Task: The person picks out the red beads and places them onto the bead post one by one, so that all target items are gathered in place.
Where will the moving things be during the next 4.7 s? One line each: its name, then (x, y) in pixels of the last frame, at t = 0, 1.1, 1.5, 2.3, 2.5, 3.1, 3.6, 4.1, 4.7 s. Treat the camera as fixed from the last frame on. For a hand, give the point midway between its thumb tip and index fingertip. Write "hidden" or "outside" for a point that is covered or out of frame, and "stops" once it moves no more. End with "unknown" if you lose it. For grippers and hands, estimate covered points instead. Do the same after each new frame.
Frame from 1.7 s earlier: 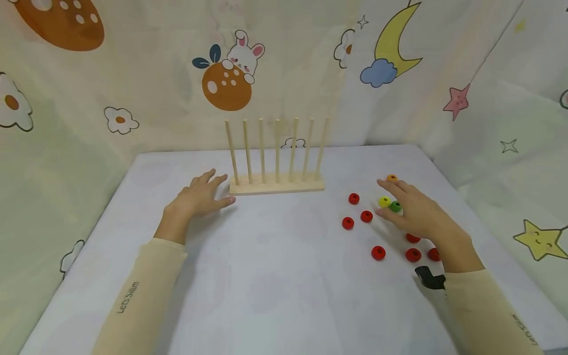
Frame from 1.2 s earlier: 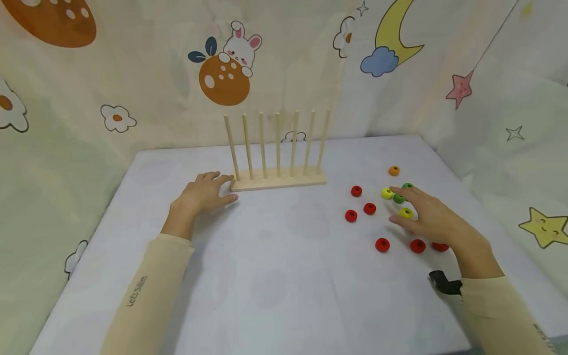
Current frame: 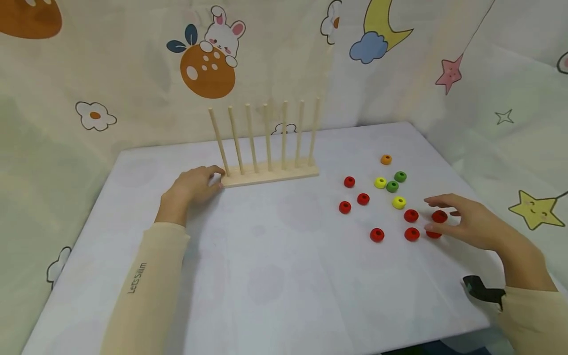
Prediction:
red wooden bead: (439, 216) (438, 215) (426, 196) (369, 172) (358, 169) (331, 156) (304, 150) (276, 142) (249, 132)
right hand: (427, 216) (438, 218) (422, 199) (366, 177) (357, 173) (329, 161) (300, 154) (271, 144) (243, 134)

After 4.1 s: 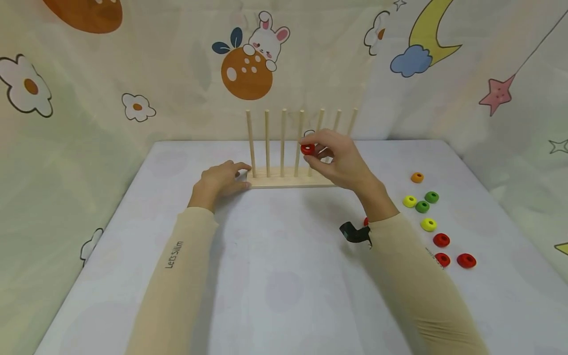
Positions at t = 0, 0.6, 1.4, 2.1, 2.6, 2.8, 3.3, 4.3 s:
red wooden bead: (307, 149) (281, 136) (253, 113) (251, 118) (254, 174) stops
right hand: (305, 151) (278, 138) (250, 113) (242, 107) (252, 123) (260, 134) (294, 164) (345, 194)

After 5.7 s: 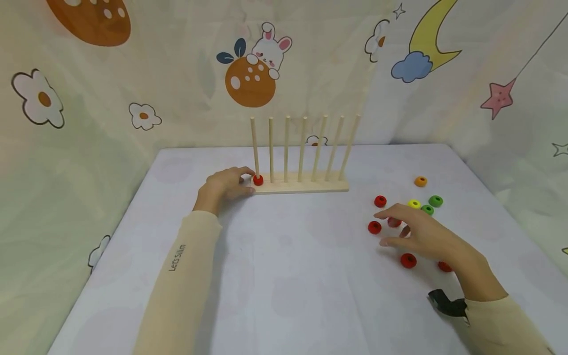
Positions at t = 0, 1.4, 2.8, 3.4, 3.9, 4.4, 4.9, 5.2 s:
red wooden bead: (408, 260) (404, 247) (367, 200) (346, 186) (330, 177) (314, 168) (298, 157) (285, 155)
right hand: (382, 232) (403, 254) (367, 205) (345, 192) (330, 182) (315, 172) (299, 161) (287, 157)

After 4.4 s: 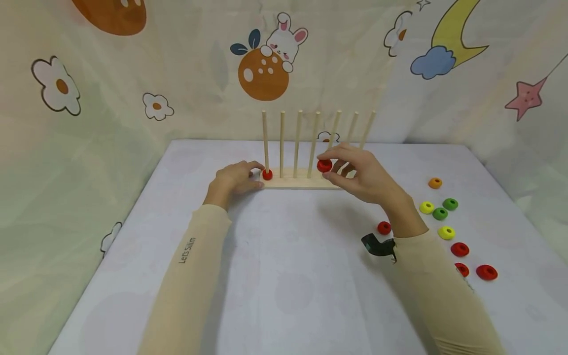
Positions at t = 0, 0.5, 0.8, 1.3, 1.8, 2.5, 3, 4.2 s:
red wooden bead: (325, 165) (309, 153) (295, 150) (280, 133) (271, 117) (267, 109) (267, 170) (267, 170)
right hand: (325, 169) (310, 158) (297, 153) (280, 134) (270, 117) (263, 109) (264, 116) (309, 171)

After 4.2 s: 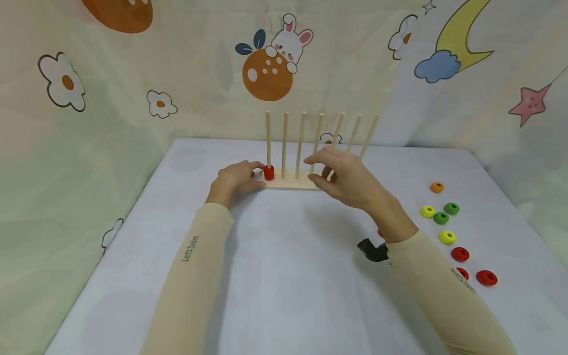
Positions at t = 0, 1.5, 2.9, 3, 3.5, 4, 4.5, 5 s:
red wooden bead: (380, 233) (380, 233) (379, 227) (377, 224) (367, 214) (350, 199) (341, 185) (331, 173)
right hand: (311, 172) (366, 214) (380, 234) (378, 231) (365, 222) (350, 204) (340, 190) (329, 179)

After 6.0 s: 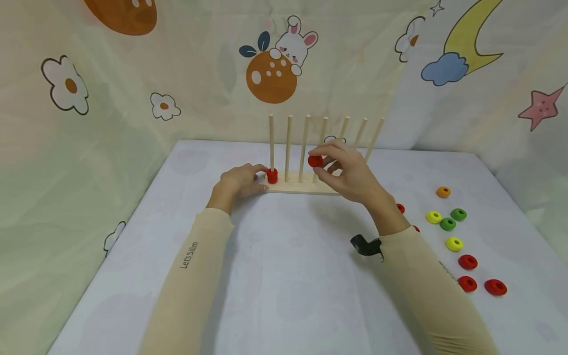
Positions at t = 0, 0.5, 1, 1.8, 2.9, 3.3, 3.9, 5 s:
red wooden bead: (315, 161) (306, 153) (297, 132) (277, 114) (272, 167) stops
right hand: (315, 164) (301, 154) (297, 132) (277, 114) (299, 153) (325, 175) (365, 189) (404, 223)

